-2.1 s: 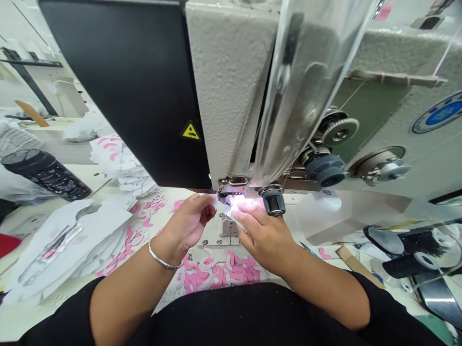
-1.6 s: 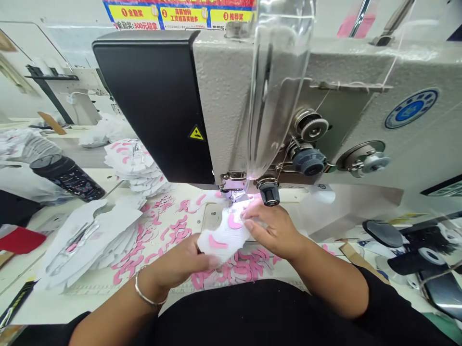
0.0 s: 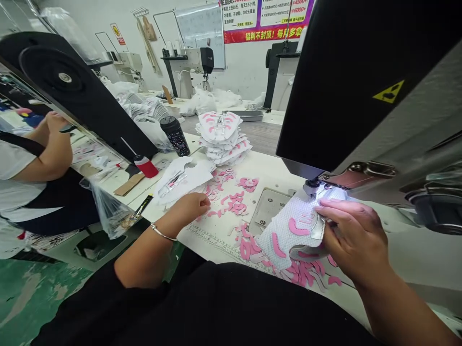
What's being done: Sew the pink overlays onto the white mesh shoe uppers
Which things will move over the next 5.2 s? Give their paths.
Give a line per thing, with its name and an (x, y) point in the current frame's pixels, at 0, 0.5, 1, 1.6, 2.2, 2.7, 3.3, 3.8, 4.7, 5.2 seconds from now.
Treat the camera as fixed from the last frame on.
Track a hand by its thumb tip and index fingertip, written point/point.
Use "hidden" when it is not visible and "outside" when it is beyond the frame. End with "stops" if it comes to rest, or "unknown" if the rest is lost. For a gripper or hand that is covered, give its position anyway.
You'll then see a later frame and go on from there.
white mesh shoe upper with pink overlays: (296, 229) (292, 224) (298, 227) (295, 228) (297, 227) (296, 228) (297, 226) (296, 224) (299, 226) (298, 217)
small curved pink overlay: hidden (224, 196) (306, 200) (312, 205) (314, 202) (313, 204) hidden hidden hidden hidden
left hand: (208, 208)/(208, 208) (227, 202)/(225, 197) (311, 196)/(297, 193) (320, 202)/(309, 200) (320, 200)/(307, 199) (321, 200)/(307, 195) (323, 199)/(314, 191) (321, 201)/(313, 198) (320, 199)/(314, 196) (312, 202)/(306, 200)

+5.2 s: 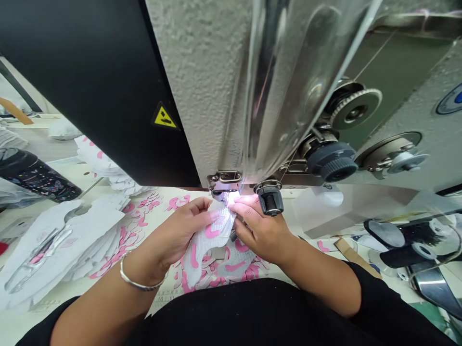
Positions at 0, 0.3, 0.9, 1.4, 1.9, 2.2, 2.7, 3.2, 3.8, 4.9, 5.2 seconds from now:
white mesh shoe upper with pink overlays: (215, 234) (212, 229) (213, 221) (219, 227) (218, 226) (217, 228) (217, 229) (216, 229) (222, 231) (216, 243) (217, 243)
small curved pink overlay: hidden hidden hidden hidden hidden hidden hidden hidden hidden (272, 224) (270, 214)
left hand: (221, 214)/(220, 211) (206, 223)/(205, 221) (189, 214)/(192, 206) (172, 232)/(184, 233) (202, 208)/(208, 210) (204, 204)/(213, 206) (204, 196)/(211, 205) (211, 209)/(214, 209) (212, 224)/(206, 223) (218, 219)/(213, 216) (221, 213)/(213, 213)
right hand: (235, 219)/(230, 211) (233, 222)/(229, 208) (237, 220)/(232, 208) (236, 219)/(231, 210) (232, 221)/(230, 203) (232, 223)/(231, 204) (235, 225)/(232, 214) (236, 224)/(231, 213) (261, 197)/(253, 196) (272, 226)/(274, 227) (266, 212)/(266, 208)

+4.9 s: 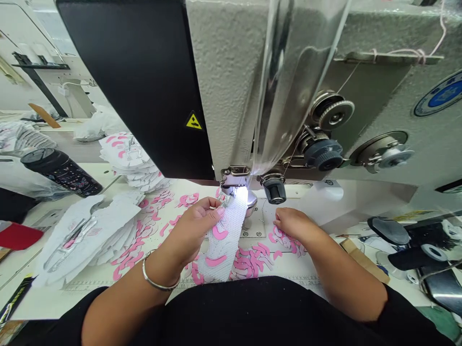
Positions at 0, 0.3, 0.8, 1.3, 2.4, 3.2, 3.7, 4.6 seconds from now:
white mesh shoe upper with pink overlays: (225, 234) (226, 233) (235, 235) (236, 236) (226, 234) (224, 225) (228, 220) (227, 217)
small curved pink overlay: (277, 222) (276, 211) (239, 202) (236, 203) hidden hidden hidden hidden
left hand: (227, 211)/(222, 209) (230, 206)/(222, 206) (231, 207)/(228, 208) (233, 205)/(228, 212) (235, 202)/(230, 208) (234, 198)/(230, 204) (235, 200)/(235, 200) (235, 200)/(235, 199)
right hand: (277, 223)/(279, 224) (272, 208)/(271, 206) (240, 200)/(243, 202) (237, 198)/(244, 203) (241, 203)/(244, 202) (244, 215)/(237, 208) (245, 215)/(238, 210) (247, 212)/(239, 205)

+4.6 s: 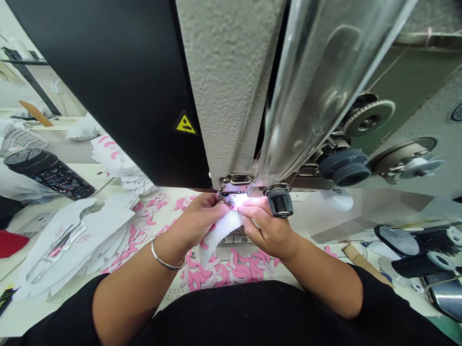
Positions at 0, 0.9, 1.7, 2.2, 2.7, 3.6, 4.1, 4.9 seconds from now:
white mesh shoe upper with pink overlays: (225, 225) (235, 218) (239, 212) (239, 211) (239, 211) (243, 214) (243, 211) (241, 216)
left hand: (234, 207)/(234, 205) (236, 228)/(236, 214) (230, 223)/(238, 212) (227, 219)/(236, 212) (227, 221)/(235, 212) (228, 216)/(232, 214) (227, 217)/(228, 224) (225, 217)/(233, 208)
right hand: (247, 219)/(239, 212) (248, 217)/(241, 212) (254, 216)/(246, 218) (254, 215)/(243, 215) (247, 221)/(239, 215) (256, 222)/(248, 219) (256, 220)/(250, 218) (248, 224)/(235, 214)

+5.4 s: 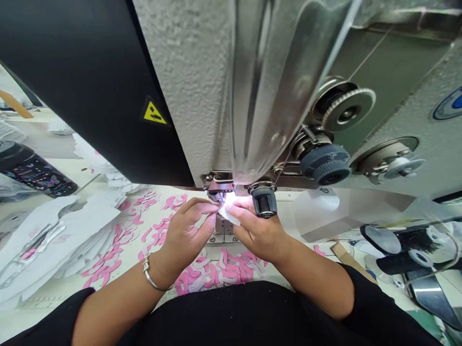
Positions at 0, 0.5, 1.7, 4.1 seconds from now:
left hand: (213, 214)/(219, 209) (211, 223)/(213, 208) (228, 229)/(223, 204) unknown
right hand: (237, 221)/(225, 212) (237, 219)/(224, 209) (248, 211)/(248, 205) (441, 291)/(431, 288)

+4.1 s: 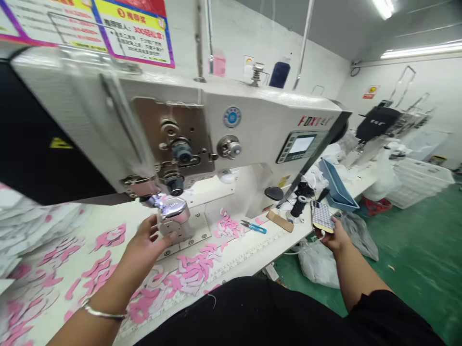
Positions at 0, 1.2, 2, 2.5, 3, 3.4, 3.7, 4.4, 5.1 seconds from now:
plain white mesh shoe upper: outside outside outside outside (45, 273) (176, 250) (196, 228) (198, 214) (198, 213)

